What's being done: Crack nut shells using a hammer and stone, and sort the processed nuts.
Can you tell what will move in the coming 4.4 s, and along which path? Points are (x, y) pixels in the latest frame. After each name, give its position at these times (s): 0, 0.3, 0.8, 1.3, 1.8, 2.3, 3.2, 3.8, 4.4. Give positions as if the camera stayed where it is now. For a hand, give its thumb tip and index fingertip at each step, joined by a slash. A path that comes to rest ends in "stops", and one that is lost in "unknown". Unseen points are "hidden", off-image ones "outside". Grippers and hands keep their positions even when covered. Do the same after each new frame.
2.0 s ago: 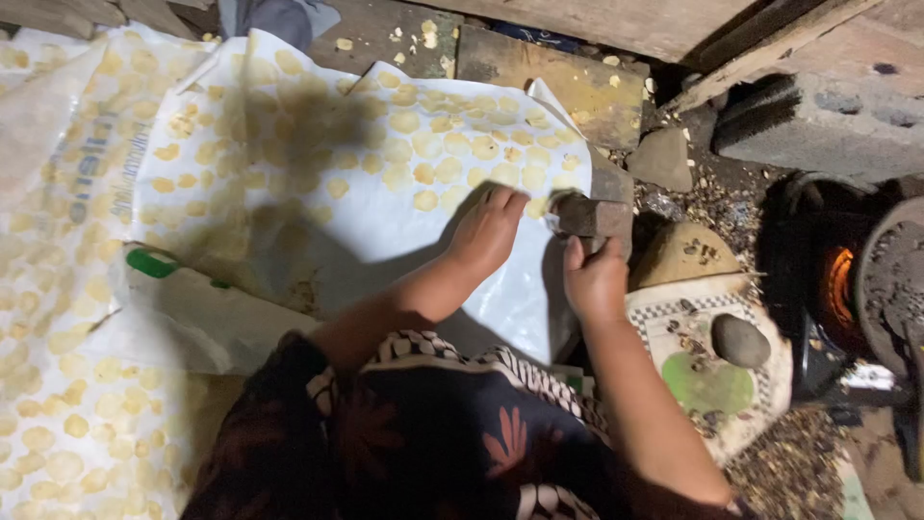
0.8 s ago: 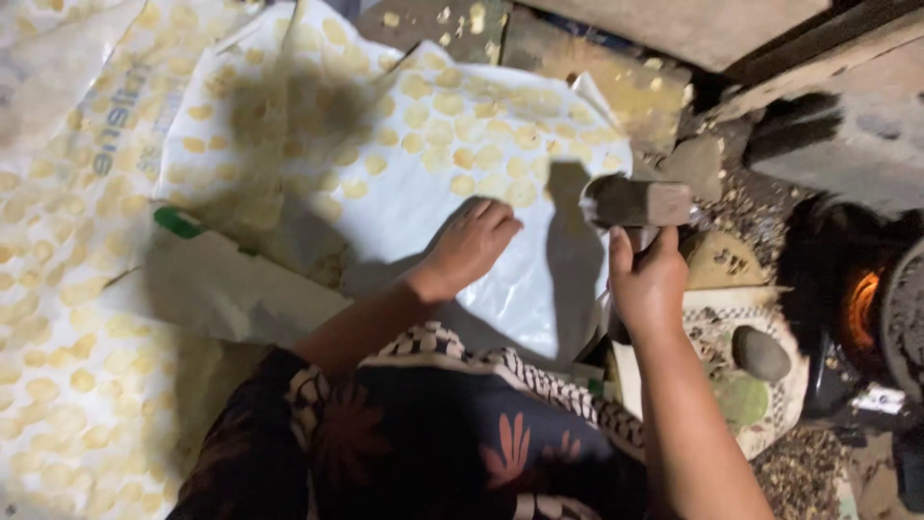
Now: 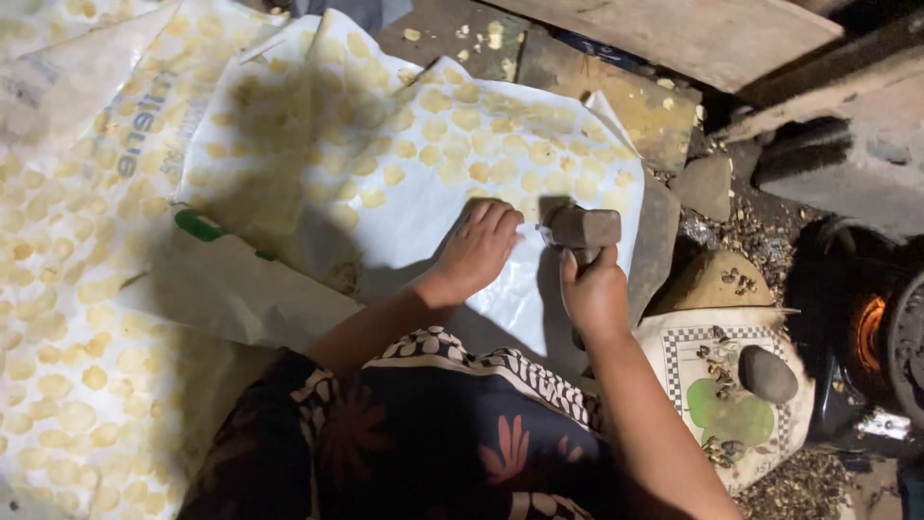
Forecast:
metal hammer with brown handle: (583, 235) (628, 213) (594, 225) (605, 246) (606, 220) (562, 233) (559, 206) (549, 222) (540, 226)
left hand: (511, 228)/(515, 212) (498, 238)/(511, 226) (490, 231)/(490, 222) (498, 230)/(508, 218) (479, 230)/(481, 216) (459, 236)/(476, 218) (452, 219)/(453, 198) (448, 217)/(454, 191) (442, 222)/(451, 197)
right hand: (566, 247)/(596, 235) (600, 228)/(623, 227) (569, 253)/(599, 235) (569, 257)/(582, 249) (574, 239)/(601, 237) (549, 255)/(581, 237) (532, 242)/(558, 234) (529, 245)/(550, 235) (520, 250)/(549, 240)

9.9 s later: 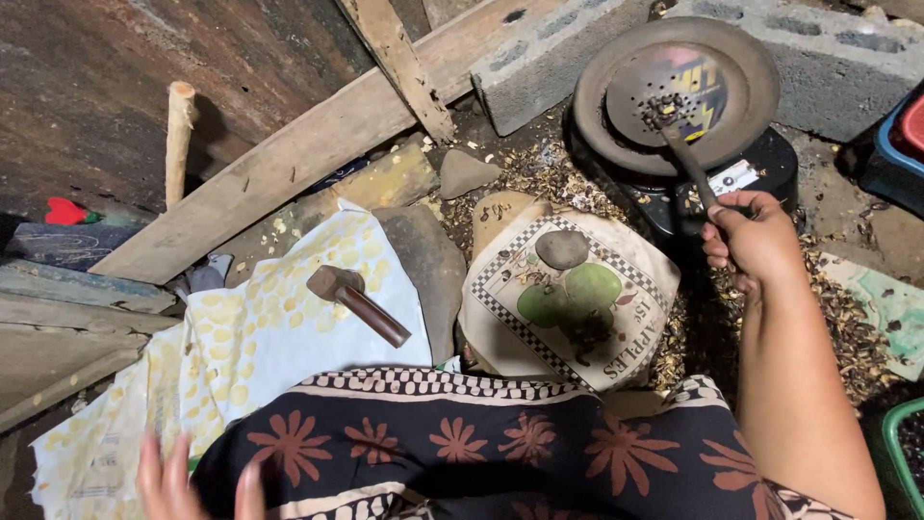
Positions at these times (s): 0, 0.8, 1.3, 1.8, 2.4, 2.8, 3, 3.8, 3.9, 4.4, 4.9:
round grey stone: (562, 248) (562, 248) (562, 248) (557, 248) (552, 248) (556, 249) (563, 243) (596, 283) (594, 283) (573, 278) (560, 272)
perforated metal skimmer with wooden handle: (674, 123) (708, 100) (746, 75) (680, 116) (695, 132) stops
handful of roasted nuts: (661, 110) (668, 91) (635, 108) (575, 144) (479, 254) hidden hidden hidden hidden hidden hidden
left hand: (266, 440)/(194, 405) (609, 104)/(617, 120) (631, 91)/(646, 96) (560, 130)/(576, 124) (477, 242)/(487, 234) (548, 300)/(550, 287) (539, 299)/(542, 283) (548, 296)/(548, 282) (551, 293)/(550, 281) (536, 288)/(534, 274) (530, 291)/(525, 270)
right hand: (714, 206)/(725, 199) (745, 208)/(762, 192) (761, 184)/(785, 162) (705, 195)/(716, 184) (563, 265)/(567, 242) (572, 266)/(562, 239) (566, 259)/(560, 229) (587, 292)/(601, 262) (585, 291)/(598, 261) (562, 285)/(573, 256) (548, 289)/(549, 260)

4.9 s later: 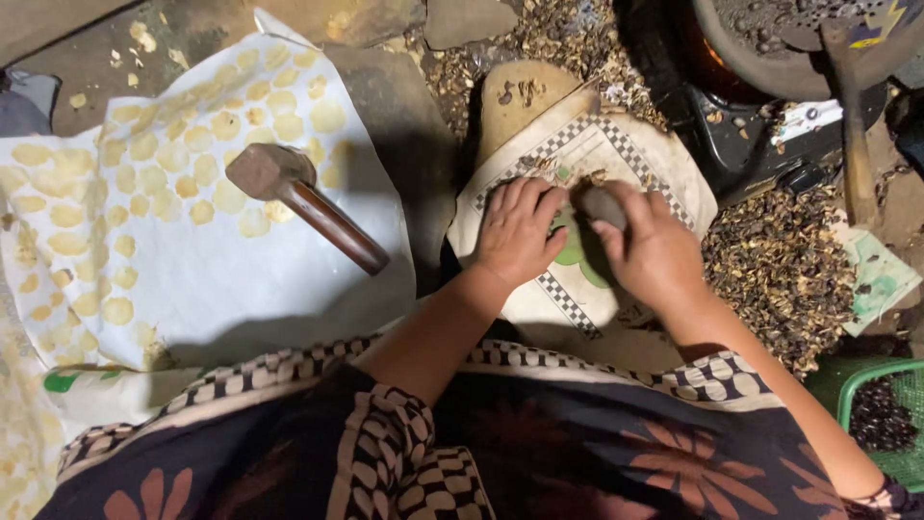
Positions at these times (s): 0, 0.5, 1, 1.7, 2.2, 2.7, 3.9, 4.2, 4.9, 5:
round grey stone: (603, 208) (590, 201) (592, 201) (602, 203) (585, 192) (561, 205) (592, 197) (580, 211) (559, 197) (561, 205)
left hand: (564, 229)/(564, 201) (557, 214)/(556, 200) (550, 220)/(550, 195) (567, 217)/(567, 196) (541, 215)/(540, 199) (540, 219)/(537, 179) (536, 214)/(536, 197) (549, 209)/(545, 191) (525, 213)/(527, 189) (524, 212)/(528, 188)
right hand: (594, 233)/(603, 195) (591, 227)/(603, 187) (583, 216)/(598, 178) (593, 222)/(611, 184) (580, 219)/(595, 184) (564, 221)/(577, 177) (582, 207)/(603, 177) (577, 226)/(589, 187) (560, 221)/(573, 182) (562, 227)/(575, 192)

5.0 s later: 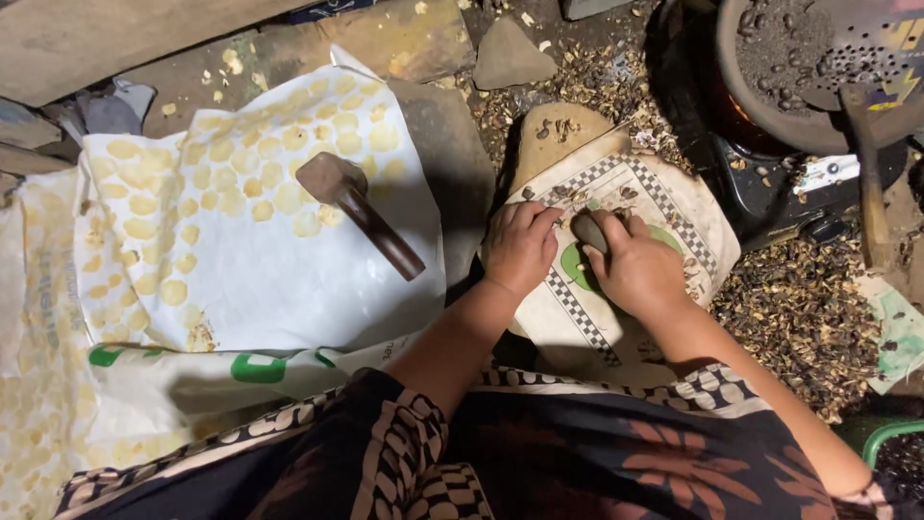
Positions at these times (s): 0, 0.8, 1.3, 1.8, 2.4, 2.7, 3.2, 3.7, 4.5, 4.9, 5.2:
round grey stone: (589, 230) (601, 209) (583, 218) (573, 221) (584, 205) (575, 215) (569, 200) (626, 189) (639, 226) stops
left hand: (554, 234)/(560, 212) (557, 240)/(560, 218) (561, 240)/(557, 218) (548, 231)/(550, 210) (543, 233)/(537, 220) (548, 235)/(531, 198) (543, 245)/(529, 194) (537, 245)/(531, 197) (543, 247)/(540, 203) stops
right hand: (589, 250)/(603, 219) (594, 226)/(607, 191) (580, 242)/(593, 204) (580, 242)/(591, 208) (576, 224)/(596, 194) (574, 233)/(585, 200) (562, 214)/(585, 188) (624, 226)/(618, 190) (659, 275)/(656, 268) (640, 284)/(641, 277) (647, 278)/(642, 268)

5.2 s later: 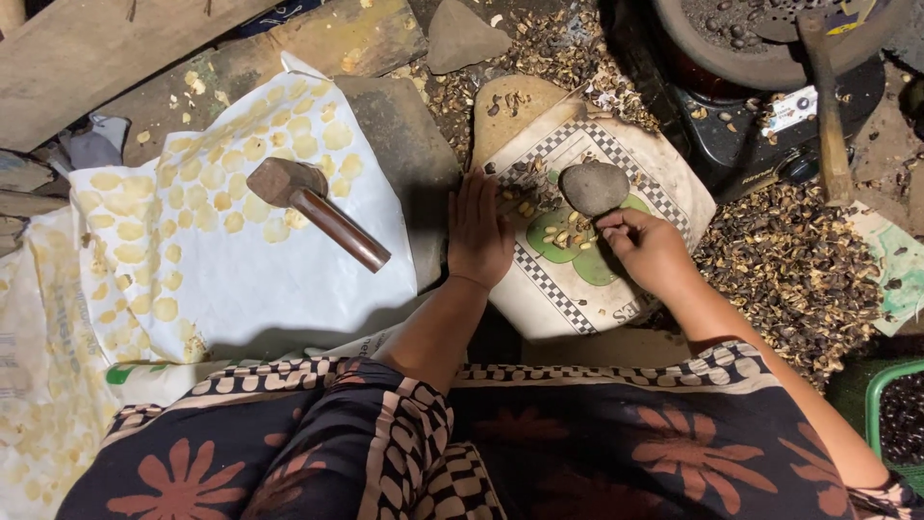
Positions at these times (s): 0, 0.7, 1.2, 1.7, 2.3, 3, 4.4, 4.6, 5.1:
metal hammer with brown handle: (310, 205) (310, 205) (310, 205) (310, 205) (310, 205) (310, 205) (307, 186) (259, 180) (199, 189)
round grey stone: (595, 186) (610, 186) (634, 193) stops
handful of roasted nuts: (569, 233) (569, 233) (561, 232) (498, 229) (479, 212) (509, 219) hidden hidden hidden
left hand: (504, 218)/(492, 177) (536, 217)/(545, 214) (551, 239)/(548, 232) (511, 208)/(521, 206) (485, 181)/(492, 195) (504, 200)/(512, 198) (190, 266)/(178, 257) (178, 278)/(161, 266) (209, 253)/(199, 249)
right hand: (610, 238)/(606, 228) (595, 216)/(596, 165) (581, 229)/(585, 220) (582, 229)/(575, 216) (568, 239)/(573, 228) (531, 214)/(531, 204) (302, 208)/(326, 176) (267, 218)/(290, 194) (208, 220)/(231, 200)

